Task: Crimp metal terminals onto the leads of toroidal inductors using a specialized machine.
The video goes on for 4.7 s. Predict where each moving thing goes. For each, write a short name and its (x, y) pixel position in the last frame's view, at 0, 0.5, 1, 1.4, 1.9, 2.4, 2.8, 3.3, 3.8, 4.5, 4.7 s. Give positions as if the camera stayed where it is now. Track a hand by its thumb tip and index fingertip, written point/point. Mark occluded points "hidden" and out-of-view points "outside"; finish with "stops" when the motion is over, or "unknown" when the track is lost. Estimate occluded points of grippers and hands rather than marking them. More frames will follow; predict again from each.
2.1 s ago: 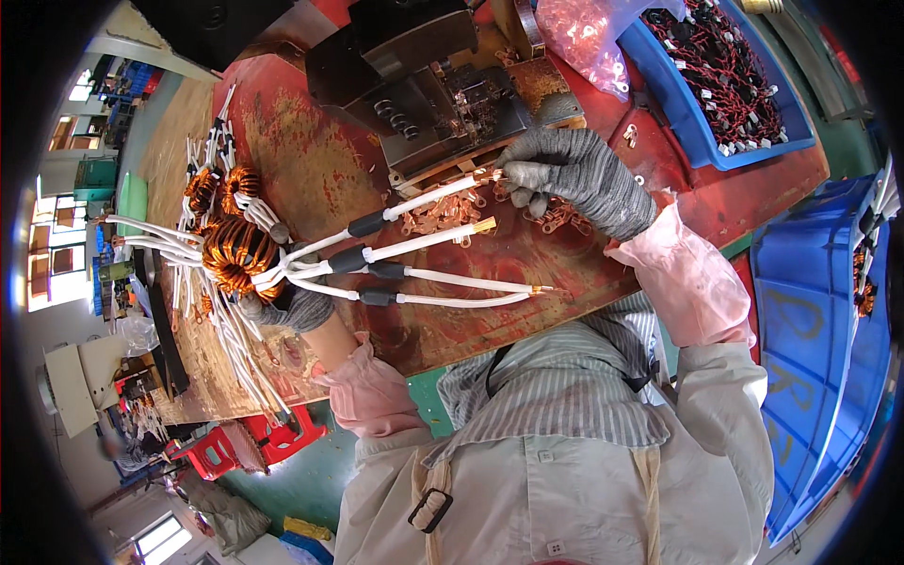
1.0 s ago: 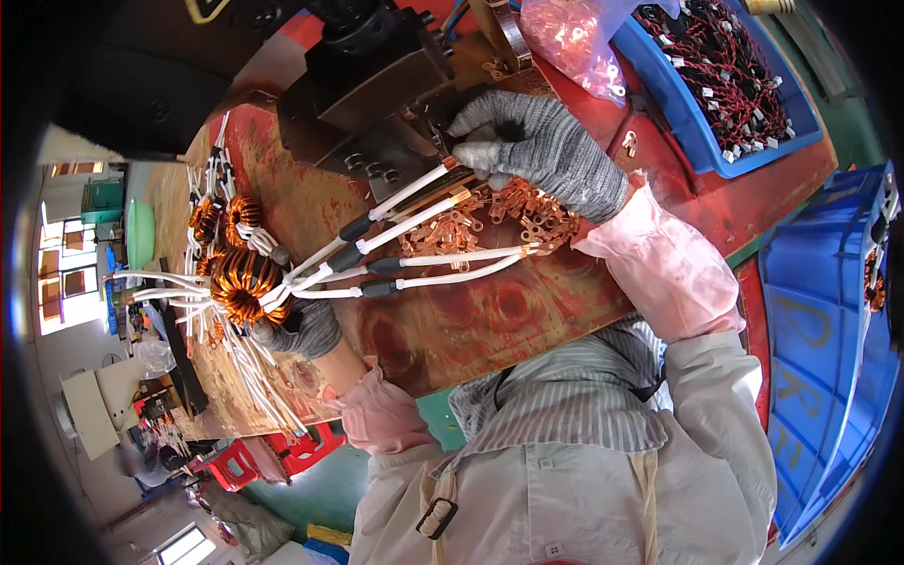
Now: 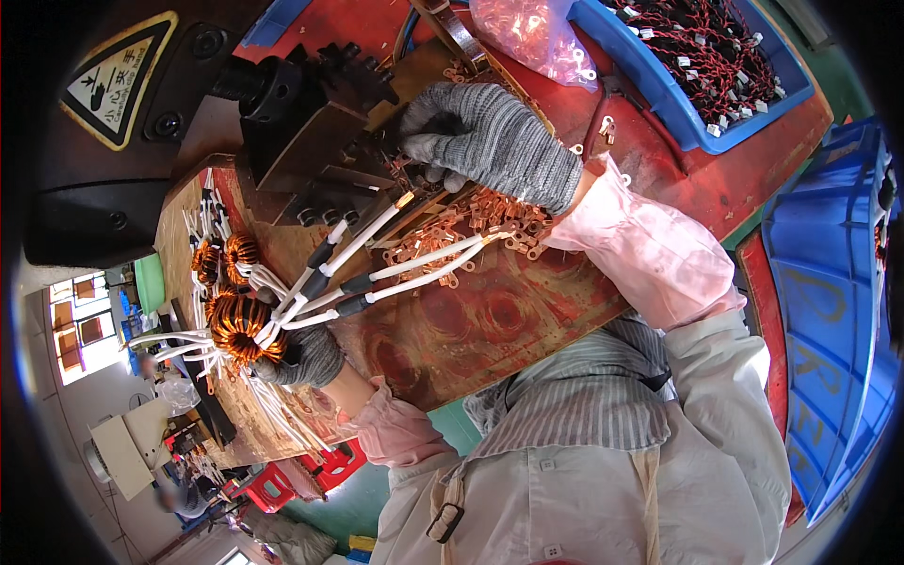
copper toroidal inductor with white leads: (246, 328) (247, 327) (256, 334) (255, 356) (251, 334) (253, 330) (255, 327) (257, 315) (262, 306) stops
copper ring terminal: (401, 165) (440, 224) (477, 279) (501, 317) (471, 262) (480, 263) (483, 263) hidden hidden hidden hidden
copper ring terminal: hidden hidden hidden hidden hidden (462, 221) (447, 237) (419, 195) (406, 171) (397, 165) (402, 163)
left hand: (256, 370)/(236, 315) (259, 373)/(243, 307) (252, 384)/(242, 307) (255, 400)/(245, 310) (250, 389)/(240, 305) (252, 386)/(243, 301) (252, 382)/(241, 302) (254, 370)/(252, 293) (251, 353)/(253, 288) stops
right hand: (414, 147)/(407, 136) (441, 125)/(442, 109) (460, 289)/(439, 263) (452, 282)/(464, 287) (501, 222)/(498, 202) (473, 216)/(471, 213) (467, 232)/(447, 218) (440, 189)/(425, 175) (417, 154)/(409, 144) (414, 146)/(409, 139) (426, 127)/(426, 112)

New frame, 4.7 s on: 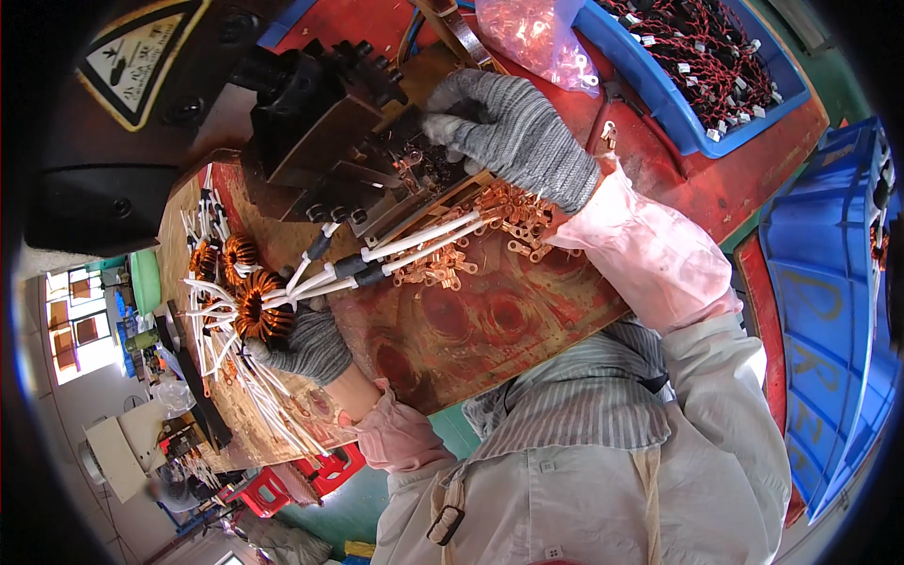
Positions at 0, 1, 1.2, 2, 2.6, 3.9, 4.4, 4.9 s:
copper toroidal inductor with white leads: (263, 307) (267, 434) (262, 438) (275, 441) (286, 443) (283, 497) (328, 501) (309, 362)
copper ring terminal: (404, 167) (353, 267) (369, 274) (405, 278) (433, 281) hidden hidden hidden
left hand: (252, 352)/(252, 285) (280, 465)/(242, 391) (280, 483)/(236, 415) unknown
right hand: (432, 130)/(431, 115) (764, 341)/(765, 333) (754, 329)/(754, 320) (751, 319)/(756, 312) (750, 312)/(755, 307) (403, 513)/(344, 512) (459, 535)/(354, 500) (494, 286)/(444, 311)

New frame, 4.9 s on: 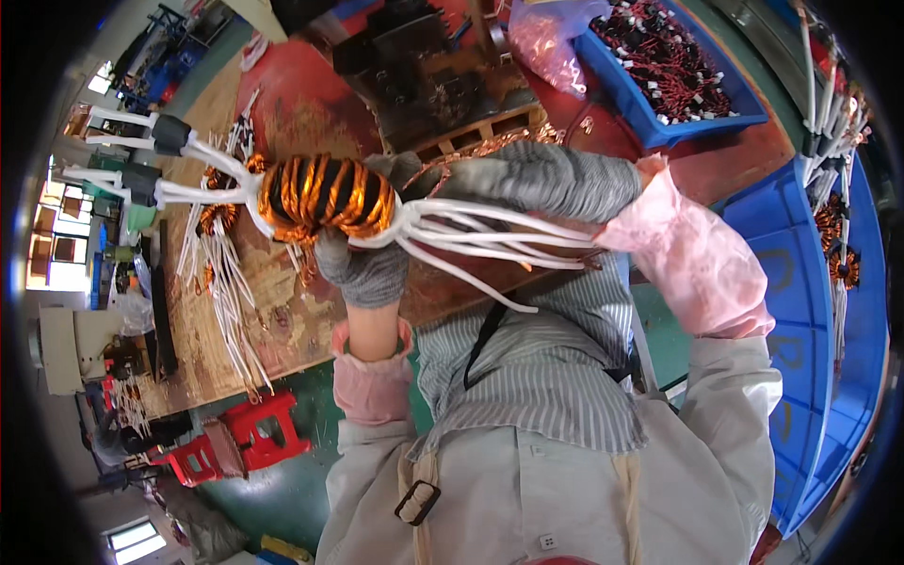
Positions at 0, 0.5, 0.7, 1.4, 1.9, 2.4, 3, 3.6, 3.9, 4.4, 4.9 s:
copper toroidal inductor with white leads: (326, 198) (323, 177) (321, 176) (271, 186) (279, 190) (279, 195) (275, 198) (280, 202) (282, 204) (289, 178) (283, 176)
copper ring terminal: hidden hidden hidden hidden hidden hidden (466, 179) (458, 169) (453, 165) (453, 121) (442, 111)
left hand: (299, 236)/(332, 182) (296, 220)/(348, 158) (310, 202)/(353, 155) (285, 203)/(321, 168) (281, 206)/(320, 160) (285, 209)/(323, 162) (278, 209)/(319, 161) (277, 213)/(310, 175) (292, 213)/(325, 176) (277, 198)/(314, 161) (280, 196)/(304, 164)
right hand: (489, 166)/(447, 187) (468, 221)/(447, 232) (472, 205)/(453, 203) (512, 158)/(512, 147) (487, 180)/(477, 174) (484, 172)/(483, 159) (473, 180)/(472, 171) (475, 175)/(465, 167) (468, 165)/(459, 164) (468, 111)/(460, 114) (453, 100)/(448, 101)

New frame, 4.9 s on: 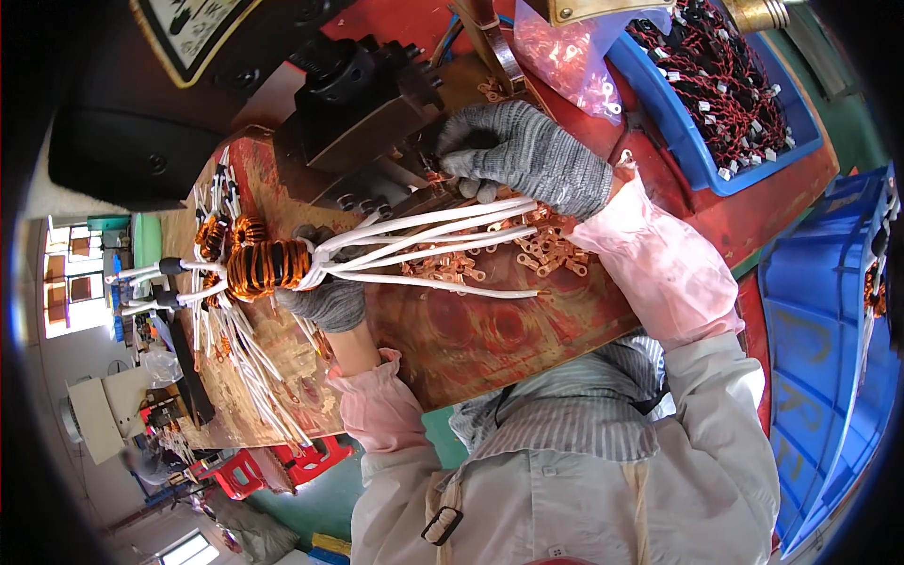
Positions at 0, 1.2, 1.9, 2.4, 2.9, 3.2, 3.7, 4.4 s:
copper toroidal inductor with white leads: (268, 267) (266, 267) (266, 304) (247, 268) (235, 284) (230, 305) (306, 309) (329, 366)
copper ring terminal: (438, 178) (430, 166) (442, 194) (451, 216) (430, 244) (413, 246) (354, 218) (439, 447)
left hand: (272, 292)/(287, 244) (269, 294)/(286, 243) (271, 308)/(293, 256) (256, 299)/(275, 261) (244, 305)/(270, 268) (249, 311)/(265, 272) (316, 297)/(329, 285) (339, 374)/(353, 325)
right hand: (450, 163)/(443, 157) (453, 142)/(449, 127) (463, 239)/(456, 214) (602, 266)/(549, 227) (549, 341)/(524, 309) (505, 377)/(489, 353) (505, 287)/(486, 264) (552, 342)/(550, 323)

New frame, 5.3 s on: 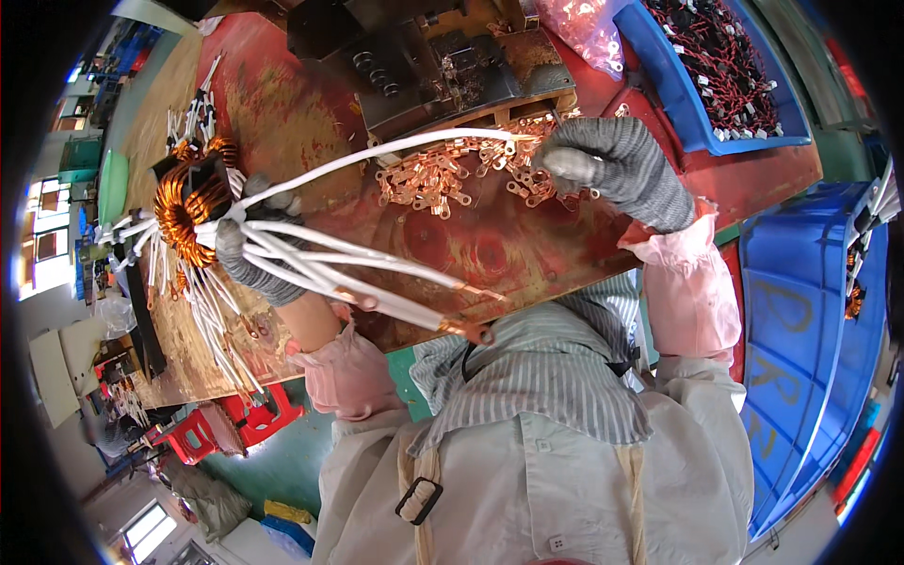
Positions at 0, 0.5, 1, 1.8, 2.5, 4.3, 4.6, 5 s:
copper toroidal inductor with white leads: (195, 209) (211, 221) (216, 218) (202, 238) (194, 250) (194, 241) (208, 221) (211, 219)
copper ring terminal: (359, 299) (314, 286) (323, 280) (328, 259) (308, 249) (292, 286) (300, 280) (315, 261)
copper ring terminal: hidden hidden (491, 122) (453, 89) (446, 74) (428, 112) (442, 120) (460, 120)
left hand: (223, 233)/(243, 174) (218, 235)/(222, 179) (230, 230)/(235, 176) (222, 230)/(232, 190) (218, 226)/(230, 194) (226, 240)/(234, 200) (226, 230)/(227, 179) (232, 222)/(234, 178)
right hand: (548, 170)/(535, 152) (494, 155)/(490, 139) (514, 118)/(500, 105) (481, 85)/(469, 78) (466, 69)/(457, 57) (536, 56)/(520, 58) (523, 86)/(489, 115) (504, 127)/(475, 133)

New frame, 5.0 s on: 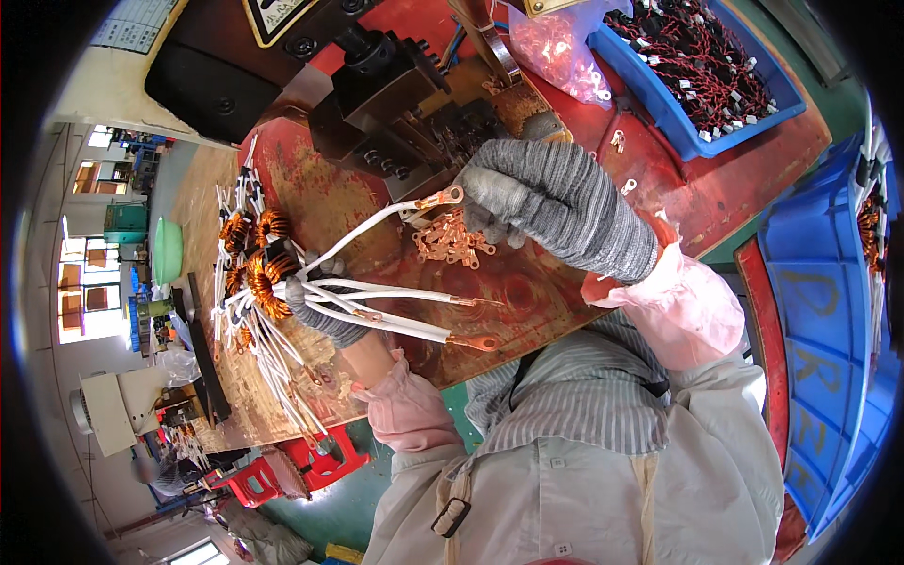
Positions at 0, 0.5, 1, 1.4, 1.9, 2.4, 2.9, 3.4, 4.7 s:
copper toroidal inductor with white leads: (271, 282) (275, 282) (283, 269) (300, 265) (333, 283) (336, 276) stops
copper ring terminal: (367, 314) (368, 323) (376, 312) (408, 326) hidden hidden hidden hidden hidden
copper ring terminal: (444, 196) (435, 218) (424, 229) (458, 284) (482, 323) (497, 346) (513, 329) stops
left hand: (291, 284)/(288, 248) (287, 288)/(289, 253) (296, 276)/(296, 239) (313, 279)/(330, 269) (385, 326)/(359, 312) (449, 326)/(435, 301) (307, 286)/(306, 265) (335, 112)/(338, 100) (217, 275)/(213, 273)
right hand: (484, 191)/(469, 197) (470, 211)/(467, 228) (462, 236)/(449, 236) (494, 309)/(514, 331) (510, 312)/(522, 328) (520, 341)/(519, 337) (643, 197)/(647, 194) (654, 224)/(660, 221) (610, 137)/(634, 139)

